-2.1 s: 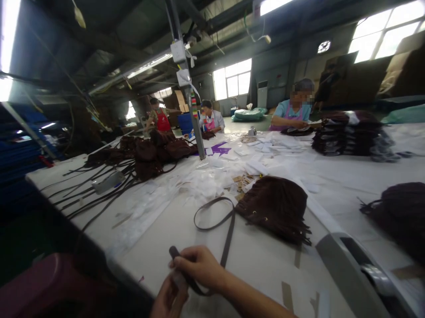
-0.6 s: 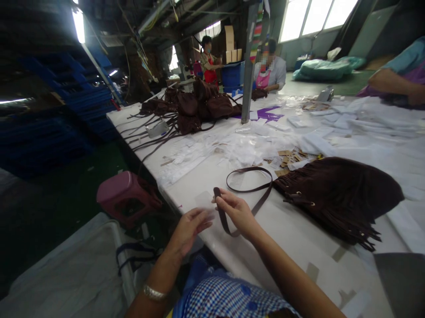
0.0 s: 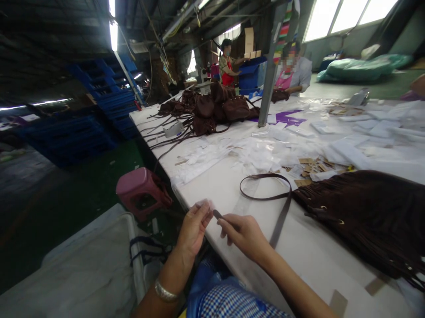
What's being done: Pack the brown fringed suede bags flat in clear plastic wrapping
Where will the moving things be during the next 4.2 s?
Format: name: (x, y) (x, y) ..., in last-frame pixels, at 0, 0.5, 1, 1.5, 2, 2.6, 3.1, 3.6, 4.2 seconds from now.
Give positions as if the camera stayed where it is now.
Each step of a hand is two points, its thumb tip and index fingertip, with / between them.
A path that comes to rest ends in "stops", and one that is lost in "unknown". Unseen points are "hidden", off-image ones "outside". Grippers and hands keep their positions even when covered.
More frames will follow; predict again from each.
brown fringed suede bag with strap: (369, 216) (373, 217) (380, 215) (374, 215) (357, 208) (327, 192) (338, 188) (343, 192) (344, 193)
long clear plastic strap sleeve: (207, 208) (215, 213) (206, 206) (203, 210) (192, 222) (171, 197) (168, 198) (181, 202) (193, 197)
left hand: (209, 204)/(206, 203) (218, 211)/(218, 209) (217, 215)/(216, 216) (216, 223)/(220, 227) (191, 217)/(188, 227) (173, 196)/(175, 204) (169, 196)/(167, 207) (182, 198)/(180, 208) (195, 191)/(194, 201)
right hand: (220, 221)/(223, 237) (222, 221)/(223, 234) (224, 224)/(222, 196) (225, 224)/(218, 217) (219, 222)/(216, 220) (207, 194)/(206, 194) (206, 192)/(211, 193) (214, 204)/(215, 205) (220, 193)/(227, 200)

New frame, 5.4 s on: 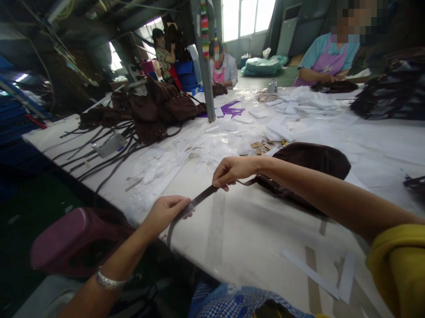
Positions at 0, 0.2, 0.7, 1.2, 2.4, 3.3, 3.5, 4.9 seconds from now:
brown fringed suede bag with strap: (309, 170) (308, 179) (267, 200) (259, 204) (291, 176) (292, 179) (294, 178) (319, 201)
long clear plastic strap sleeve: (187, 209) (174, 197) (181, 194) (184, 189) (235, 193) (238, 191) (238, 188) (236, 231)
left hand: (191, 199)/(193, 208) (179, 188)/(182, 196) (193, 179)/(196, 189) (191, 179)/(188, 193) (238, 188)/(235, 199) (247, 197)/(241, 190) (250, 199)/(242, 190) (211, 251)/(228, 262)
right hand: (217, 188)/(219, 192) (218, 173)/(222, 177) (226, 158)/(231, 164) unknown

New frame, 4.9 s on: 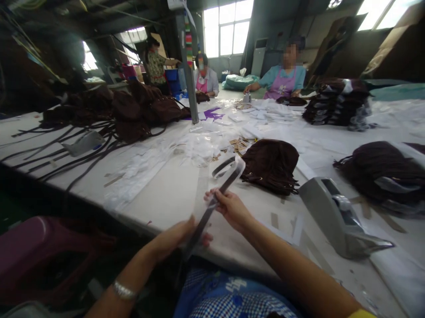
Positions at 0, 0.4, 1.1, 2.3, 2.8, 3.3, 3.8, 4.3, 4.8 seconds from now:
brown fringed suede bag with strap: (271, 164) (269, 171) (265, 163) (276, 165) (279, 169) (281, 171) (274, 169) stops
long clear plastic strap sleeve: (216, 198) (194, 180) (215, 165) (218, 165) (211, 171) (216, 175) (202, 186) (204, 193) (202, 194)
left hand: (195, 213)/(210, 225) (198, 197)/(201, 199) (228, 204)/(230, 207) (226, 175)/(227, 176) (228, 194)/(228, 193) (242, 221)/(240, 228) (207, 205)/(216, 202) (236, 235)/(241, 232) (238, 240)/(241, 236)
right hand: (214, 190)/(210, 192) (205, 222)/(189, 230) (234, 184)/(224, 188) (228, 196)/(228, 202) (229, 201)/(226, 205) (227, 200)/(229, 206) (237, 225)/(235, 231) (265, 224)/(259, 232) (266, 231)/(274, 237)

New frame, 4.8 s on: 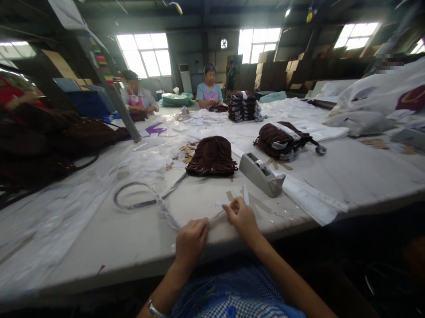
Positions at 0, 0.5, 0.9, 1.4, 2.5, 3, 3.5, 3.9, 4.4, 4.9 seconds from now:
long clear plastic strap sleeve: (160, 201) (161, 205) (159, 202) (161, 199) (151, 199) (154, 203) (158, 208) (167, 209) (170, 216) (173, 219)
left hand: (206, 225)/(209, 221) (208, 233)/(217, 226) (195, 227)/(203, 225) (207, 220)/(214, 219) (213, 222)/(211, 217) (215, 222)/(213, 216) (213, 222)/(213, 218) (207, 216)/(215, 218) (212, 222)/(219, 218) (210, 220)/(217, 217)
right hand: (223, 204)/(231, 206) (216, 208)/(215, 195) (212, 216)/(207, 224) (213, 213)/(207, 212) (218, 220)/(215, 221) (220, 220)/(217, 220) (221, 221)/(219, 222) (224, 217)/(218, 220) (226, 217)/(222, 221) (223, 222)/(214, 216)

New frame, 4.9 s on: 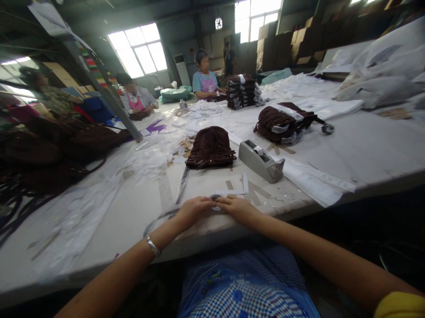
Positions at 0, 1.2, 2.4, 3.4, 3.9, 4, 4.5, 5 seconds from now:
long clear plastic strap sleeve: (174, 211) (204, 226) (231, 242) (215, 203) (213, 202) (212, 206) (209, 203) (211, 206)
left hand: (209, 210)/(216, 206) (180, 245)/(188, 235) (176, 228)/(182, 229) (201, 207)/(209, 202) (212, 211)/(212, 213) (215, 217)/(212, 217) (213, 215)/(212, 211) (208, 212)/(212, 210)
right hand: (223, 210)/(213, 205) (235, 203)/(232, 207) (288, 226)/(276, 235) (226, 205)/(224, 209) (219, 214)/(219, 210) (219, 216)/(220, 216) (219, 212)/(212, 209) (223, 210)/(213, 211)

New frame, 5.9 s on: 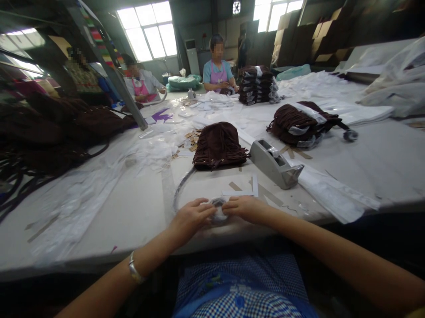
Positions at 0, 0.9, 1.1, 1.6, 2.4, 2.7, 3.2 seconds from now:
brown fringed suede bag with strap: (220, 146) (219, 146) (219, 146) (218, 147) (215, 152) stops
long clear plastic strap sleeve: (218, 210) (215, 207) (218, 208) (215, 204) (212, 199) (214, 202) (207, 208)
left hand: (213, 220)/(219, 212) (223, 222)/(218, 215) (212, 219)/(218, 214) (210, 213)/(217, 208) (213, 211)/(211, 209) (210, 212)/(212, 206) (195, 211)/(208, 210)
right hand: (229, 214)/(222, 216) (225, 216)/(221, 215) (228, 214)/(222, 216) (224, 209)/(218, 212) (223, 203)/(216, 203) (222, 209)/(221, 211) (209, 222)/(205, 219)

